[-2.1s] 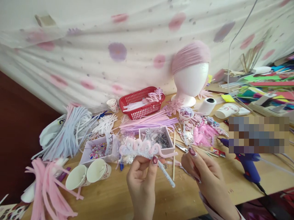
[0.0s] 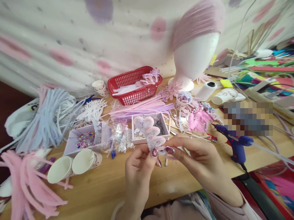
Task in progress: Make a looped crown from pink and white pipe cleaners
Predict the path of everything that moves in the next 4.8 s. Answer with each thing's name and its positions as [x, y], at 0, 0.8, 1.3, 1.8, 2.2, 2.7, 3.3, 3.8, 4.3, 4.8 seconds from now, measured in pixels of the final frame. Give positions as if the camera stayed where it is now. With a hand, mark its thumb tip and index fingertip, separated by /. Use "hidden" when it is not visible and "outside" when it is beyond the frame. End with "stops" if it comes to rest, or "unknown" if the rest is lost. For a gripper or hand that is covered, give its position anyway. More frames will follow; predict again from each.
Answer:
pink and white looped pipe cleaner crown: [153, 137] [152, 140] [152, 140] [153, 137] [152, 136] [146, 140] [157, 142] [157, 143] [153, 143] [160, 145]
left hand: [155, 147]/[157, 153] [157, 153]/[156, 157] [157, 153]/[159, 156] [158, 148]/[160, 153] [158, 148]/[160, 152] [151, 152]/[154, 152] [164, 156]/[165, 155] [167, 159]/[167, 163] [162, 158]/[163, 159] [166, 159]/[169, 157]
right hand: [168, 148]/[159, 147] [172, 152]/[158, 154] [163, 151]/[156, 148] [165, 149]/[158, 146] [165, 149]/[157, 148] [184, 143]/[187, 148] [172, 152]/[169, 155] [171, 150]/[166, 152] [172, 151]/[165, 150] [180, 158]/[175, 156]

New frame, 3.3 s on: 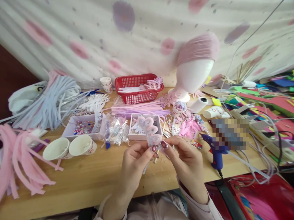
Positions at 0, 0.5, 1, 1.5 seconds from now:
right hand: [163, 144]/[160, 145] [163, 143]/[159, 142] [163, 144]/[158, 141] [169, 151]/[165, 146]

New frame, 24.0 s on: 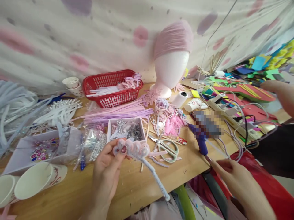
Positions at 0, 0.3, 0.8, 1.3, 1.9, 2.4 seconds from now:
pink and white looped pipe cleaner crown: [134, 150] [136, 151] [135, 151] [138, 154] [136, 163] [129, 160]
blue hot glue gun: [200, 136] [186, 140] [228, 143] [210, 145] [207, 148] [207, 148]
left hand: [125, 145]/[123, 139] [126, 146]/[124, 140] [129, 147]/[126, 142] [131, 149]/[128, 144] [128, 155]/[126, 145] [129, 158]/[124, 144]
right hand: [207, 157]/[213, 166] [195, 150]/[196, 144] [226, 152]/[223, 148] [205, 150]/[206, 150] [166, 175]/[162, 170] [160, 164]/[157, 168]

